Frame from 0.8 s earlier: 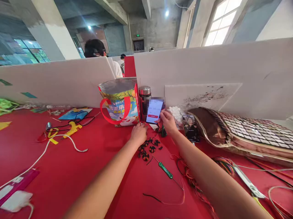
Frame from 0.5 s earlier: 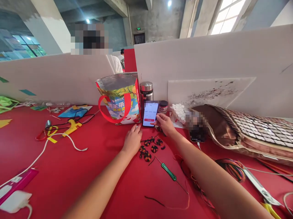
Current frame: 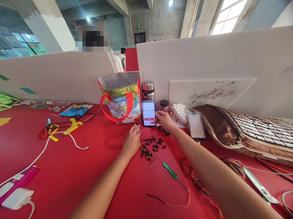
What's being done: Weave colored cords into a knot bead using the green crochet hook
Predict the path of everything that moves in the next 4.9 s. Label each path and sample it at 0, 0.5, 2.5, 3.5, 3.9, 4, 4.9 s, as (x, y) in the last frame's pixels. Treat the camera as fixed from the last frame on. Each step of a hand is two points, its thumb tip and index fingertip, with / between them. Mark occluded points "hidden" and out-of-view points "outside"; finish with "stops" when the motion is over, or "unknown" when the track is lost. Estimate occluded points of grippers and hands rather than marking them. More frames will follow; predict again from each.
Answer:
smartphone with bright white screen: (149, 114) (148, 115) (156, 123) stops
loose red, orange and black cords: (195, 179) (195, 179) (207, 183) (212, 186) (206, 189) (228, 210) (215, 205)
left hand: (138, 136)/(143, 131) (137, 136)/(143, 131) (170, 191)/(167, 196) (172, 193)/(167, 198) (193, 188)/(184, 187) (197, 178)/(185, 176) (182, 170)/(178, 160)

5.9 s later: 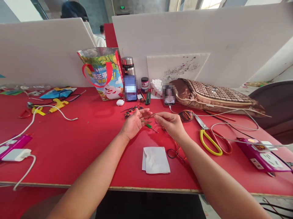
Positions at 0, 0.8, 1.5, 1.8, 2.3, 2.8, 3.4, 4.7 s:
loose red, orange and black cords: (172, 139) (168, 137) (164, 132) (168, 137) (165, 133) stops
left hand: (139, 106)/(149, 110) (141, 108)/(151, 111) (140, 110)/(148, 109) (150, 115)/(158, 127) (148, 113)/(155, 112) (143, 110)/(151, 107) (143, 110)/(150, 107) (153, 116)/(156, 120)
right hand: (153, 116)/(151, 119) (153, 116)/(151, 118) (160, 114)/(158, 117) (158, 116)/(156, 118) (158, 113)/(158, 115) (153, 117)/(154, 120) (153, 116)/(154, 120) (153, 115)/(158, 120)

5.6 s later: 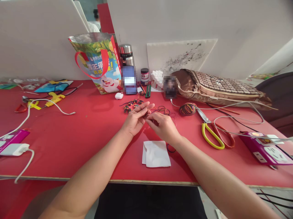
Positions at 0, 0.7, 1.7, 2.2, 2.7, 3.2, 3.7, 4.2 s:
loose red, orange and black cords: (163, 119) (164, 119) (161, 127) (159, 126) (164, 117) (162, 125) (163, 126) (163, 128)
left hand: (148, 109)/(148, 103) (152, 109)/(151, 104) (158, 113)/(159, 107) (155, 109)/(157, 108) (150, 108)/(151, 104) (145, 109)/(146, 103) (141, 109)/(142, 103) (142, 110)/(140, 104)
right hand: (147, 120)/(148, 123) (148, 117)/(149, 120) (160, 110)/(162, 115) (155, 114)/(156, 118) (147, 121)/(149, 126) (160, 106)/(163, 118) (159, 110)/(156, 111) (141, 119)/(142, 114)

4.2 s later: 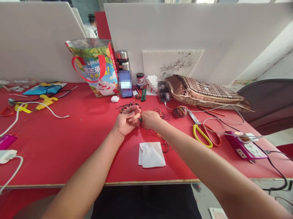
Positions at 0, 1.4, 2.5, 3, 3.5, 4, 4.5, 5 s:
green crochet hook: (141, 120) (162, 103) (157, 115) (157, 116) (156, 117) (154, 107) hidden hidden
loose red, orange and black cords: (158, 130) (156, 126) (150, 125) (150, 125) (149, 124) (151, 124) (150, 125) (148, 123)
left hand: (138, 113)/(137, 108) (144, 117)/(145, 112) (143, 117)/(144, 112) (143, 117)/(144, 112) (142, 117)/(143, 111) (141, 116)/(142, 111) (141, 115)/(141, 114) (139, 113)/(141, 114)
right hand: (137, 121)/(138, 117) (161, 97)/(156, 108) (153, 114)/(149, 113) (152, 115)/(148, 113) (151, 115)/(148, 114) (151, 106)/(147, 104) (133, 99)/(126, 90) (131, 97)/(124, 88)

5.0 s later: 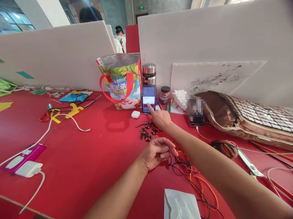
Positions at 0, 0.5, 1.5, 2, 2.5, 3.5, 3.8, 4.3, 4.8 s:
smartphone with bright white screen: (149, 99) (149, 99) (149, 99) (149, 99) (149, 99) (148, 100) (166, 104) (186, 131) (185, 132)
loose red, orange and black cords: (185, 167) (186, 165) (187, 165) (187, 164) (192, 165) (186, 163) (188, 163) (204, 180) (204, 180)
left hand: (172, 149)/(173, 147) (172, 148)/(172, 147) (173, 148)/(173, 148) (173, 148)/(174, 148) (184, 156)/(187, 164) (180, 148)/(181, 159) (175, 142)/(174, 140) (186, 156)/(182, 147) (185, 155)/(182, 146)
right hand: (156, 114)/(148, 102) (156, 114)/(149, 102) (160, 115)/(153, 101) (160, 116)/(152, 105) (174, 132)/(166, 126) (152, 96)/(153, 98) (171, 99)/(170, 103) (194, 132)/(190, 129) (189, 139)/(189, 128)

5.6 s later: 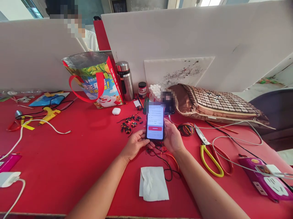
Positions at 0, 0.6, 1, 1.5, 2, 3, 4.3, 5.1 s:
smartphone with bright white screen: (156, 123) (157, 124) (157, 125) (157, 126) (150, 122) (144, 118) (141, 117) (142, 116)
black smartphone playing video: (168, 103) (168, 103) (168, 103) (168, 103) (168, 103) (166, 101) (163, 131) (163, 131)
white phone charging cable: (208, 128) (208, 128) (208, 128) (208, 128) (208, 128) (211, 129) (209, 144) (209, 144)
left hand: (153, 141)/(153, 135) (154, 142)/(154, 136) (155, 143)/(153, 137) (155, 144)/(155, 137) (150, 141)/(150, 135) (145, 136)/(144, 129) (144, 134)/(143, 126) (144, 133)/(143, 127)
right hand: (164, 121)/(159, 120) (165, 120)/(162, 122) (165, 121)/(161, 120) (165, 122)/(164, 122) (175, 116)/(170, 115) (161, 107)/(171, 98) (169, 128)/(160, 121) (168, 154)/(164, 149)

